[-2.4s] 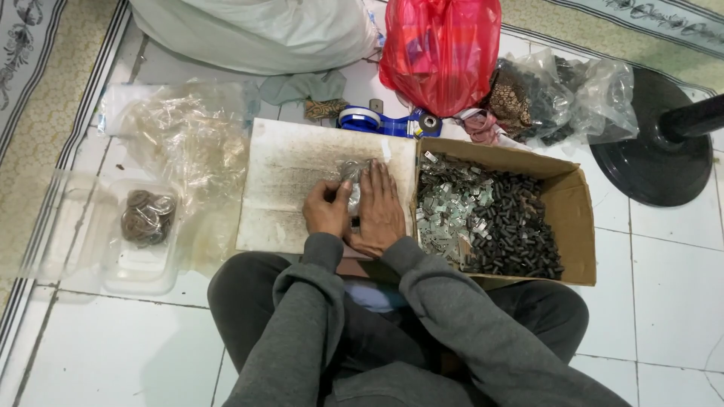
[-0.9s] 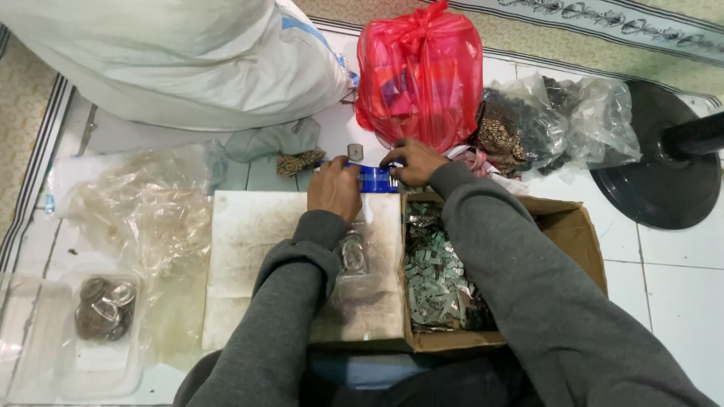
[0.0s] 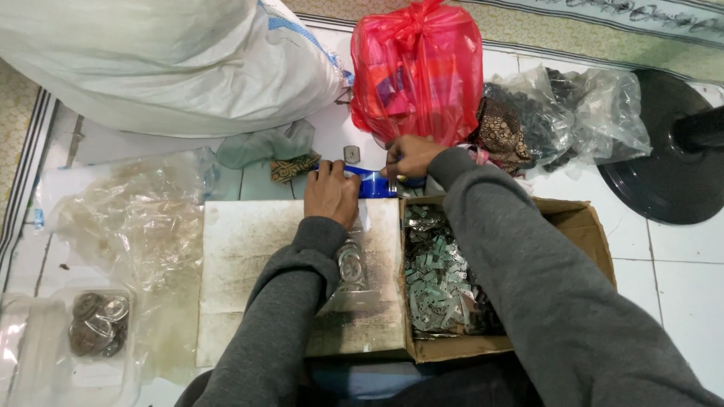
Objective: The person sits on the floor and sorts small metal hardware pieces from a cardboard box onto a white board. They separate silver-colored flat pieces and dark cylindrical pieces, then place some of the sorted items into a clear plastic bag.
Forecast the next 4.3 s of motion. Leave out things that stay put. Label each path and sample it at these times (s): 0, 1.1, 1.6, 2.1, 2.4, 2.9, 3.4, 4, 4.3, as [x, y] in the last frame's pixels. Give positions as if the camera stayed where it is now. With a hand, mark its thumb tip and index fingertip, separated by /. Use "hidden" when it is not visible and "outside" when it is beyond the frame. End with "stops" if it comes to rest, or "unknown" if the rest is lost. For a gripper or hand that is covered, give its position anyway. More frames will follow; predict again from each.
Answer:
strip of clear tape: hidden [399, 181] [401, 186] [403, 179] [392, 213] [375, 265] [380, 281] [387, 288] [378, 300]
left hand: [349, 190]/[353, 186] [392, 201]/[391, 184] [395, 202]/[391, 185] [397, 188]/[383, 145] [389, 215]/[373, 175] [369, 266]/[350, 224] [385, 289]/[372, 264] [390, 299]/[361, 251] [354, 282]/[326, 246]
right hand: [385, 176]/[392, 178] [400, 190]/[414, 192] [409, 194]/[414, 195] [427, 188]/[419, 169] [407, 244]/[400, 226] [386, 304]/[376, 270] [361, 334]/[369, 290] [413, 365]/[380, 284] [413, 323]/[389, 282]

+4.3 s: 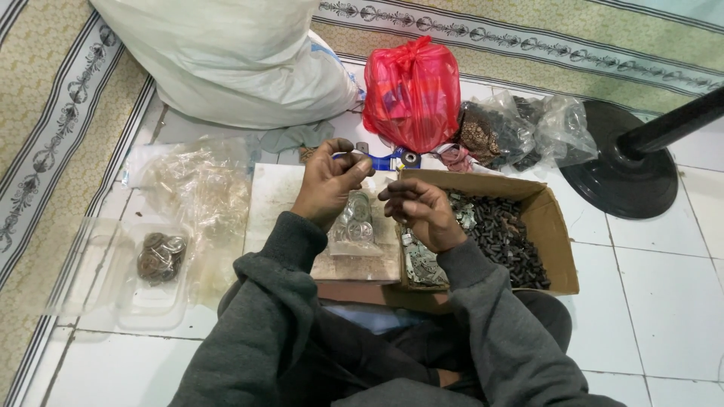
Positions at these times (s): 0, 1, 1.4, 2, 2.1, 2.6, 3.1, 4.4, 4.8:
strip of clear tape: [382, 194] [373, 222] [380, 205] [380, 200] [381, 198] [388, 197] [385, 195] [353, 205] [354, 206]
left hand: [369, 165]/[352, 148] [341, 248]/[346, 244] [346, 240]/[340, 222] [336, 217]/[330, 218] [335, 214]/[330, 216] [335, 209]/[331, 212] [330, 211]/[326, 213] [346, 210]/[338, 211] [346, 210]/[339, 212]
right hand: [405, 206]/[390, 185] [361, 262]/[369, 221] [365, 236]/[379, 202] [366, 220]/[378, 199] [363, 219]/[378, 199] [370, 212]/[388, 197] [365, 209]/[385, 196] [354, 213]/[360, 205] [357, 212]/[362, 199]

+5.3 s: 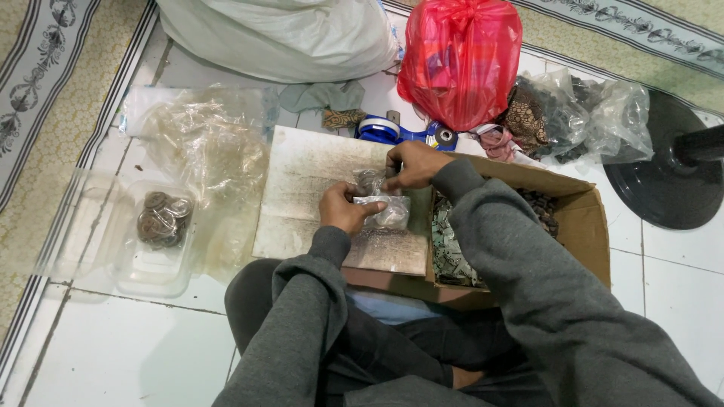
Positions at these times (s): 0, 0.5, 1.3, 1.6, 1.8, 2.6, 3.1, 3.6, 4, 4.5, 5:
clear plastic bag of metal rings: [382, 200] [382, 200] hidden hidden hidden [377, 198] [389, 183] [390, 220] [383, 203] [388, 209] [210, 212]
left hand: [380, 203]/[363, 197] [380, 204]/[361, 194] [391, 239]/[376, 167] [382, 233]/[376, 164] [383, 232]/[377, 162] [368, 268]/[360, 163] [391, 220]/[370, 155] [396, 191]/[379, 199] [394, 216]/[378, 203] [401, 236]/[382, 217] [218, 230]/[190, 220]
right hand: [382, 190]/[390, 180] [381, 183]/[389, 175] [362, 200]/[378, 161] [360, 198]/[380, 159] [361, 197]/[381, 158] [373, 228]/[372, 205] [407, 169]/[400, 160] [397, 190]/[388, 197] [398, 209]/[394, 198] [392, 204]/[393, 197] [233, 190]/[244, 169]

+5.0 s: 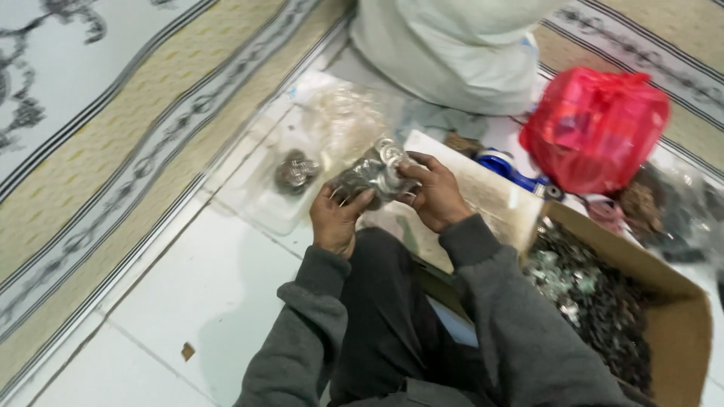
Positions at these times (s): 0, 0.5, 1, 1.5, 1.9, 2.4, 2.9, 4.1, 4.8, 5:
clear plastic bag of metal rings: [371, 175] [283, 197] [276, 190] [276, 184] [278, 181] [285, 177] [290, 181] [296, 187] stops
left hand: [375, 190]/[353, 176] [281, 210]/[256, 212] [274, 208]/[245, 201] [281, 203]/[264, 198] [279, 209]/[270, 197] [289, 204]/[282, 191] [293, 201]/[283, 187] [532, 286]/[537, 279] [510, 304]/[505, 308] [510, 301]/[506, 306]
right hand: [398, 164]/[404, 153] [291, 191]/[303, 178] [296, 195]/[290, 179] [298, 186]/[294, 177] [296, 202]/[290, 186] [306, 209]/[294, 179] [331, 185]/[324, 163] [572, 294]/[572, 286] [521, 314]/[524, 314] [527, 319]/[530, 319]

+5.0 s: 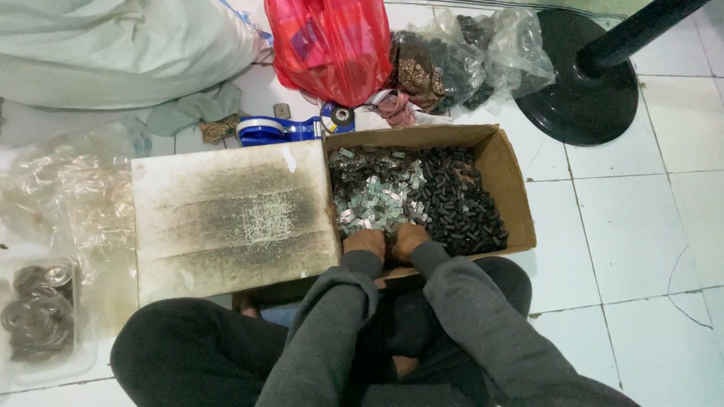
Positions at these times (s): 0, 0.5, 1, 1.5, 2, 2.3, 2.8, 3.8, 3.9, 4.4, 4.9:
bunch of flat silver metal plates: hidden hidden hidden hidden [376, 231] [382, 222] [293, 210] [245, 207] [241, 205] [247, 203] [240, 208]
left hand: [375, 245]/[374, 251] [377, 237]/[374, 242] [373, 237]/[371, 244] [366, 224]/[366, 232] [363, 225]/[362, 220] [377, 216]/[375, 211] [285, 205]/[278, 196] [273, 239]/[234, 207] [268, 230]/[240, 200] [235, 214]/[223, 188] [337, 230]/[343, 214]
right hand: [395, 252]/[400, 247] [390, 244]/[388, 237] [387, 246]/[385, 240] [375, 251]/[371, 240] [389, 237]/[384, 225] [391, 225]/[389, 209] [303, 211]/[304, 196] [268, 206]/[264, 189] [264, 204]/[258, 190] [276, 205]/[264, 181] [377, 214]/[377, 208]

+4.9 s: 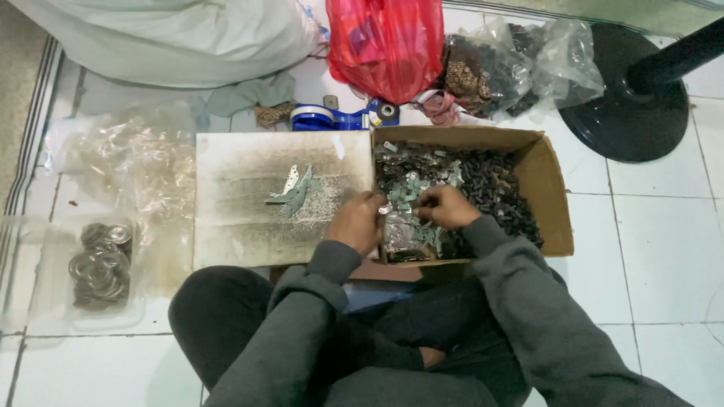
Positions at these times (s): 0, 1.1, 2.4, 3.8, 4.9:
bunch of flat silver metal plates: hidden hidden [419, 219] [317, 180] [301, 201]
left hand: [378, 220]/[384, 206] [402, 238]/[393, 244] [412, 235]/[413, 227] [326, 192]/[328, 180] [403, 243]/[397, 251]
right hand: [415, 209]/[415, 204] [411, 252]/[403, 248] [428, 226]/[423, 224] [392, 190]/[391, 184] [418, 255]/[413, 253]

